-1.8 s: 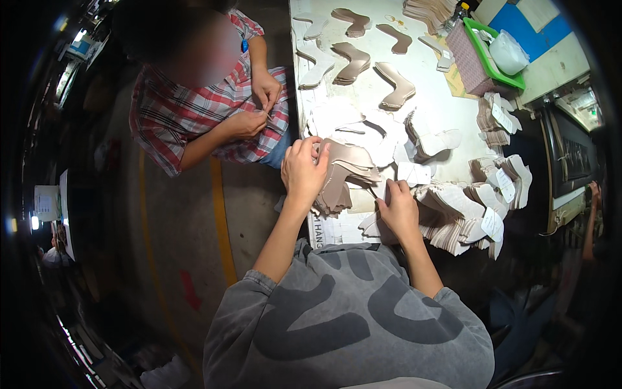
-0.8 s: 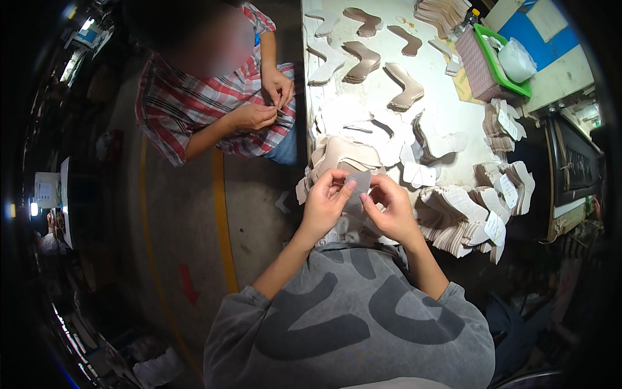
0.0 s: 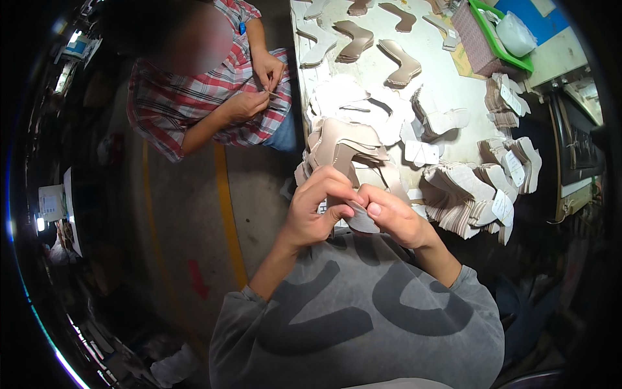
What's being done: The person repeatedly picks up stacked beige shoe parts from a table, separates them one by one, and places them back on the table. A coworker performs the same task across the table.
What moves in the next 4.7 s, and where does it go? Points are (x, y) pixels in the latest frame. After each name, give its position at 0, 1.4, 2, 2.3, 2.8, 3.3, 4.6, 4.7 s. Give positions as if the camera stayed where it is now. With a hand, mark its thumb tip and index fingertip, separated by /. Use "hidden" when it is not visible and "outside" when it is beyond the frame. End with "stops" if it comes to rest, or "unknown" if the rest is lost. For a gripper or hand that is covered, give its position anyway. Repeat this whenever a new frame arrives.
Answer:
beige satin shoe part: (361, 216) (354, 201) (345, 201) (345, 196) (346, 210) (335, 213) (337, 224) (335, 220)
beige satin shoe part: (363, 216) (355, 201) (346, 200) (346, 195) (347, 210) (337, 213) (338, 224) (336, 220)
left hand: (359, 214)/(354, 200) (352, 193)/(343, 199) (337, 182)/(335, 192) (331, 174)/(335, 188) (338, 190)/(332, 203) (328, 187)/(320, 203) (337, 187)/(327, 201) (332, 177)/(326, 191)
right hand: (367, 204)/(357, 218) (353, 196)/(365, 207) (344, 188)/(354, 200) (349, 179)/(357, 192) (340, 186)/(354, 202) (332, 189)/(342, 202) (332, 184)/(338, 196) (336, 185)/(339, 198)

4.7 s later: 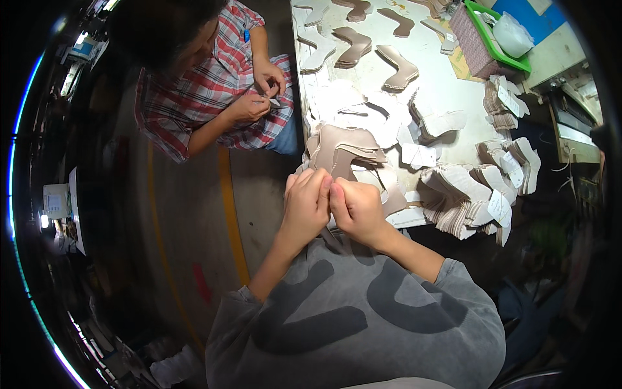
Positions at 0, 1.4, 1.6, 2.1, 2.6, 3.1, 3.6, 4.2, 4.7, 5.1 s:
beige satin shoe part: (330, 219) (302, 219) (315, 208) (335, 189) (325, 198) (296, 187) (192, 187) (290, 153) (342, 138) (350, 142)
beige satin shoe part: (331, 219) (320, 228) (322, 218) (332, 192) (329, 191) (352, 182) (434, 156) (337, 139) hidden hidden
left hand: (328, 177)/(323, 191) (297, 203)/(307, 203) (300, 187)/(301, 191) (329, 211)/(325, 226) (311, 215)/(311, 226) (249, 197)/(264, 200) (163, 236)/(171, 242) (239, 208)/(267, 199) (304, 166)/(298, 168) (348, 172)/(332, 129)
right hand: (330, 185)/(335, 198) (321, 225)/(329, 232) (324, 216)/(334, 223) (329, 213)/(337, 219) (332, 207)/(344, 222) (382, 166)/(380, 185) (462, 157)/(440, 144) (371, 138)/(379, 147) (361, 153)/(372, 148) (387, 165)/(398, 161)

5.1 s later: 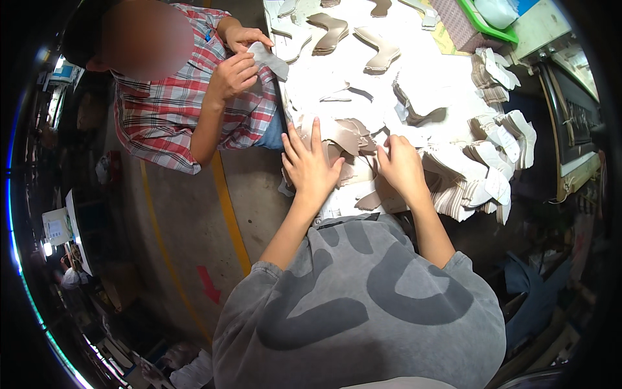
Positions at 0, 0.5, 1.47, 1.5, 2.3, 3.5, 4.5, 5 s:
beige satin shoe part: hidden (378, 157) (380, 157) (380, 157) (365, 157) (354, 169) (341, 201) (339, 201)
beige satin shoe part: hidden (378, 157) (380, 157) (380, 157) (367, 157) (356, 169) (342, 201) (340, 200)
left hand: (337, 161)/(314, 119) (324, 149)/(310, 111) (301, 151)/(288, 138) (300, 151)/(288, 138) (352, 174)/(354, 170) (348, 174)/(344, 166) (343, 184)/(334, 195) (338, 175)/(333, 186)
right hand: (376, 149)/(388, 144) (379, 171)/(388, 153) (386, 176)/(393, 156) (387, 177)/(393, 156) (371, 159)/(366, 157) (363, 184)/(361, 165) (336, 185)/(347, 198) (334, 172)/(343, 188)

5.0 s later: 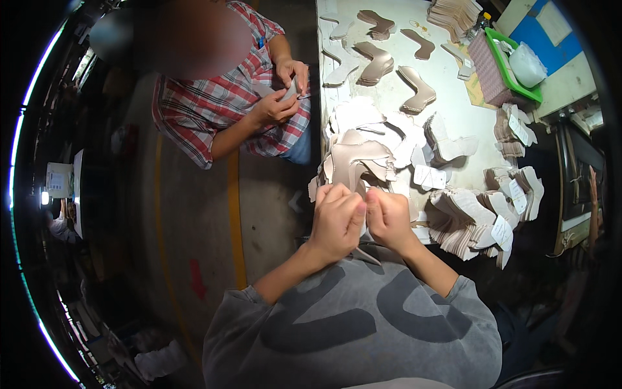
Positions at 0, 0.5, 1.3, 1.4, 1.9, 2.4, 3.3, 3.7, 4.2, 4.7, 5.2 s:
beige satin shoe part: (364, 224) (360, 212) (347, 228) (347, 229) (346, 232) (344, 219) (359, 228) (361, 222) (361, 223) (359, 215) (355, 237)
beige satin shoe part: (365, 224) (361, 211) (349, 228) (349, 229) (348, 232) (346, 219) (360, 228) (362, 222) (362, 223) (361, 215) (357, 237)
left hand: (369, 201)/(360, 210) (356, 192)/(351, 201) (342, 211)/(344, 207) (342, 213)/(344, 207) (338, 216)/(343, 209) (336, 207)/(338, 202) (361, 206)/(350, 215) (356, 198)/(348, 208) (358, 203)/(347, 213) (356, 205)/(346, 208) (355, 236)/(340, 227)
right hand: (365, 197)/(369, 213) (364, 195)/(370, 209) (354, 220)/(353, 236) (354, 223)/(352, 238) (355, 225)/(352, 241) (355, 224)/(355, 228) (358, 205)/(367, 218) (359, 202)/(367, 217) (358, 202)/(369, 216) (367, 198)/(375, 209) (358, 247)/(365, 235)

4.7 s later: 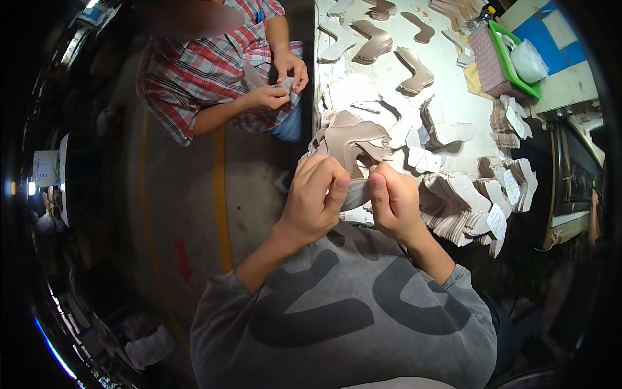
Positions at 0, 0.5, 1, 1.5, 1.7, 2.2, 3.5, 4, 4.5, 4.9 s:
beige satin shoe part: (356, 194) (351, 216) (350, 218) (349, 231) (349, 233) (346, 230) (352, 205) (352, 191) (332, 189) (324, 183)
beige satin shoe part: (358, 194) (356, 218) (355, 219) (352, 234) (351, 236) (348, 233) (355, 207) (354, 186) (367, 186) (387, 189)
left hand: (354, 183)/(342, 186) (354, 216)/(337, 206) (350, 224)/(338, 207) (352, 232)/(340, 208) (350, 231)/(341, 207) (350, 222)/(341, 202) (355, 179)/(337, 182) (349, 205)/(339, 206) (310, 190)/(309, 196) (266, 179)/(271, 194)
right hand: (365, 175)/(372, 189) (357, 228)/(364, 215) (358, 221)/(364, 221) (354, 221)/(361, 241) (354, 217)/(358, 240) (352, 217)/(350, 237) (362, 194)/(359, 210) (351, 206)/(355, 215) (386, 176)/(386, 190) (440, 190)/(427, 195)

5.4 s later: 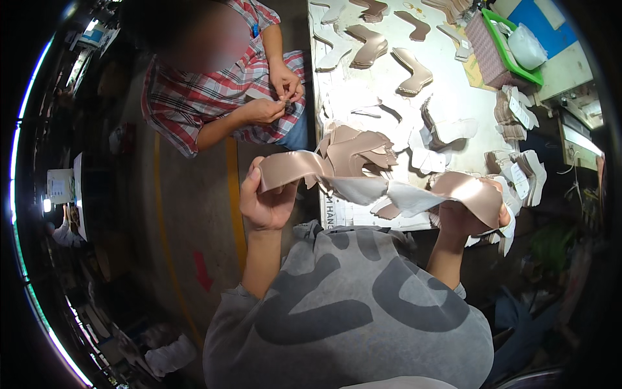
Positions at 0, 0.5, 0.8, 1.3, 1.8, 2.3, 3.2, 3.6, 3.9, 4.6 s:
beige satin shoe part: (303, 168) (347, 79) (344, 95) (344, 95) hidden hidden hidden hidden hidden hidden
beige satin shoe part: (452, 191) (478, 194) (442, 159) (342, 86) (348, 103) (328, 108) (347, 105) (342, 110) (343, 117) (350, 99)
left hand: (248, 167)/(261, 172) (326, 93)/(333, 98) (321, 117)/(319, 120) (314, 135)/(313, 126) (315, 137)/(311, 128) (282, 106)/(306, 93) (310, 104)/(312, 92) (320, 110)/(319, 97) (327, 114)/(324, 95) (326, 113)/(317, 95)
right hand: (504, 212)/(493, 193) (515, 221)/(505, 210) (469, 169)/(459, 173) (375, 100)/(374, 108) (373, 112)/(381, 118) (369, 107)/(374, 112) (381, 111)/(384, 119) (385, 112)/(391, 121) stops

